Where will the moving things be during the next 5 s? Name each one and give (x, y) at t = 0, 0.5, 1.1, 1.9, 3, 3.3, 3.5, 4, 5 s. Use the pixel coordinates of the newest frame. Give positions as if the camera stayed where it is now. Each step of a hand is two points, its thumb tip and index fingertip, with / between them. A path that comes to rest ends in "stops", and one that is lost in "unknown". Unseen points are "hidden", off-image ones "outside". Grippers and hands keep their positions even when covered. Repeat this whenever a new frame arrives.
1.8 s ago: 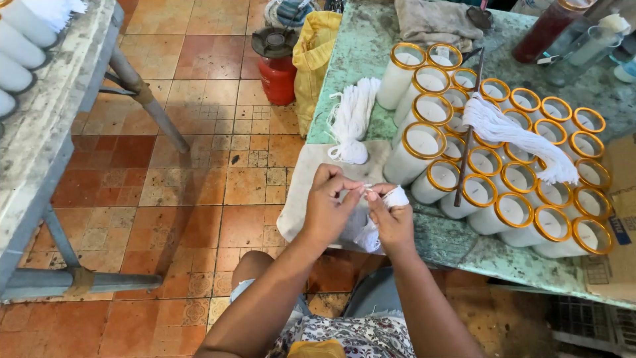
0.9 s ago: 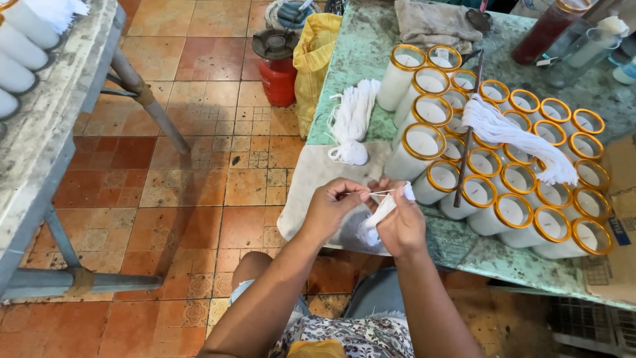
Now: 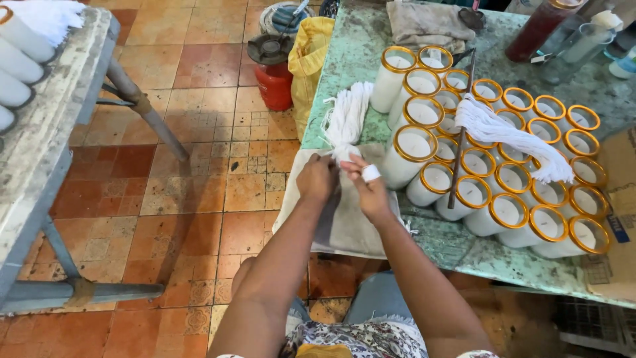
bundle of white wick strings: (373, 177) (372, 174) (392, 218) (415, 233) (439, 241) (388, 220) (391, 218) (361, 243) (383, 220)
single white wick string: hidden (234, 149) (365, 199) (381, 210) (364, 209) (299, 210) (297, 214) (300, 213) (367, 201)
left hand: (336, 167)/(334, 165) (183, 138)/(183, 142) (351, 194)/(351, 191) (351, 197)/(349, 195) (297, 201)/(295, 199) (363, 205)/(372, 197) (370, 212)/(370, 201) (367, 224)/(369, 218) (366, 205)/(365, 200)
right hand: (352, 173)/(352, 152) (352, 169)/(356, 151) (384, 207)/(383, 208) (435, 214)/(432, 214) (442, 226)/(443, 227) (360, 214)/(367, 214) (363, 207)/(364, 207) (362, 218)/(359, 213) (379, 197)/(375, 204)

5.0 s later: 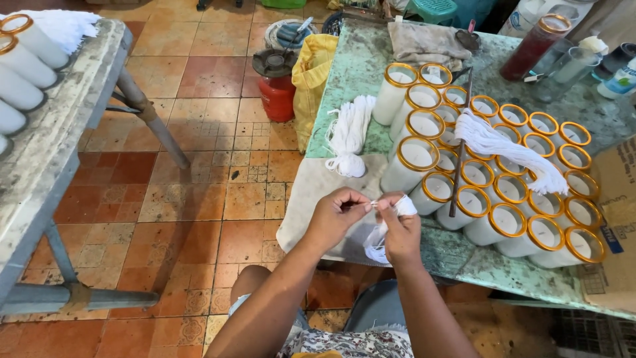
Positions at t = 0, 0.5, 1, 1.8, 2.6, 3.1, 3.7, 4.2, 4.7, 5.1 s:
bundle of white wick strings: (388, 223) (373, 231) (418, 193) (381, 219) (384, 222) (391, 229) (411, 247) stops
single white wick string: hidden hidden hidden hidden (288, 231) (302, 220) (359, 217) (360, 233) (370, 214) (357, 205)
left hand: (371, 207)/(370, 203) (371, 207)/(372, 201) (330, 179)/(334, 175) (332, 178)/(332, 177) (367, 216)/(369, 215) (384, 229)/(386, 228) (304, 199)/(307, 197) (298, 230)/(300, 228) (330, 203)/(330, 203) (302, 194)/(301, 191)
right hand: (383, 200)/(380, 207) (357, 251)/(355, 246) (393, 188)/(422, 158) (338, 200)/(353, 161) (352, 219)/(355, 207) (364, 236)/(365, 222) (427, 223)/(425, 222) (429, 222)/(424, 219) (426, 221)/(422, 219) (428, 231)/(423, 227)

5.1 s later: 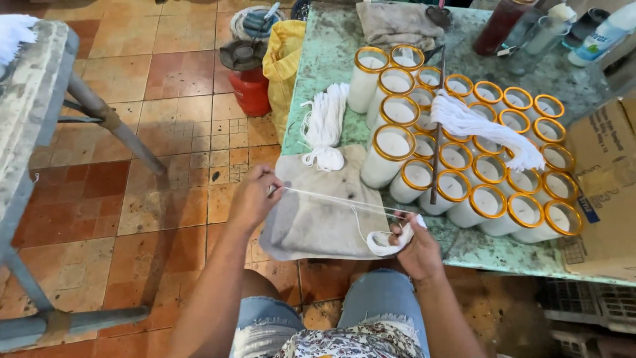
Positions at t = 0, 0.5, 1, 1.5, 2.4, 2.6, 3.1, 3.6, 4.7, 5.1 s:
bundle of white wick strings: (399, 239) (365, 223) (383, 222) (362, 224) (371, 226) (372, 224) (356, 235) (382, 225) (358, 183) (359, 184)
single white wick string: (338, 200) (285, 213) (347, 213) (348, 205) (347, 210) (348, 213) (345, 224) hidden hidden hidden
left hand: (281, 194)/(279, 191) (352, 212)/(353, 196) (343, 215)/(344, 213) (340, 206)/(340, 205) (344, 214)/(345, 214) (344, 214)/(345, 211) (349, 215)/(352, 213) (361, 239)/(366, 238) (309, 175)/(312, 170) (315, 166)/(313, 165)
right hand: (412, 218)/(406, 215) (342, 217)/(348, 214) (360, 211)/(356, 210) (348, 212)/(347, 213) (352, 212)/(354, 212) (362, 211)/(360, 218) (333, 262)/(333, 255) (404, 200)/(402, 173) (336, 177)/(348, 149) (338, 176)/(349, 149)

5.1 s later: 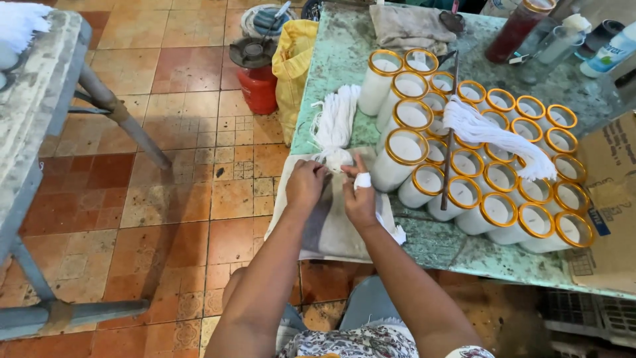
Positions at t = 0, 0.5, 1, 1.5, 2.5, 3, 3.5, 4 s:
bundle of white wick strings: (368, 189) (358, 193) (366, 212) (375, 225) (391, 231) (389, 233) (397, 237) (365, 228)
single white wick string: (326, 170) (282, 158) (238, 203) (334, 227) (345, 215) (343, 212) (339, 205) (282, 217)
left hand: (323, 169)/(321, 168) (256, 166)/(252, 166) (292, 206)/(291, 202) (342, 232)/(340, 231) (309, 224)/(308, 223) (294, 209)/(296, 207) (288, 196)/(286, 196) (338, 215)/(348, 205)
right hand: (346, 179)/(359, 153) (338, 190)/(350, 153) (335, 209)/(334, 188) (350, 228)/(346, 222) (410, 212)/(410, 216) (411, 211)/(409, 218) (407, 219)/(408, 221) (336, 225)/(344, 222)

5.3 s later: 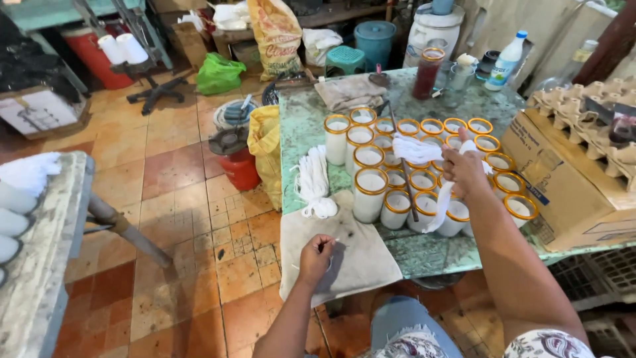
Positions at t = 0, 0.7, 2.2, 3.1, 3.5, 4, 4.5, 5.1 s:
bundle of white wick strings: (447, 187) (431, 191) (358, 255) (363, 250) (355, 252) (414, 209) (401, 201) (347, 252)
single white wick string: (326, 251) (330, 252) (342, 229) (340, 237) (348, 237) hidden hidden hidden
right hand: (443, 141)/(456, 157) (428, 142)/(449, 160) (341, 237)/(344, 237) (346, 236)/(347, 238) (363, 226)/(357, 232) (451, 160)/(439, 146) (399, 172)/(397, 177) (344, 225)/(346, 214)

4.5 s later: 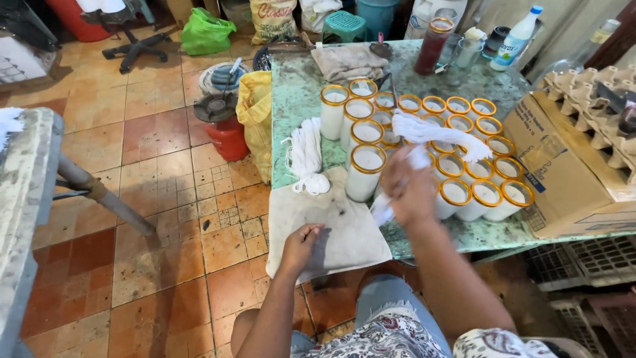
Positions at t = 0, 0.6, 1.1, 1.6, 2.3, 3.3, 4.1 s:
bundle of white wick strings: (399, 184) (337, 232) (341, 234) (339, 235) (339, 235) (427, 152) (370, 223)
single white wick string: hidden hidden hidden hidden (318, 183) (227, 249) (342, 218)
left hand: (316, 229)/(323, 226) (315, 228)/(325, 221) (298, 197)/(301, 194) (315, 187)/(318, 185) (320, 179)/(317, 182) (203, 219)/(203, 217) (336, 206)/(338, 202)
right hand: (400, 153)/(397, 159) (335, 204)/(338, 193) (342, 202)/(356, 185) (340, 204)/(349, 187) (339, 203)/(347, 187) (441, 109)/(468, 95) (351, 233)/(350, 231)

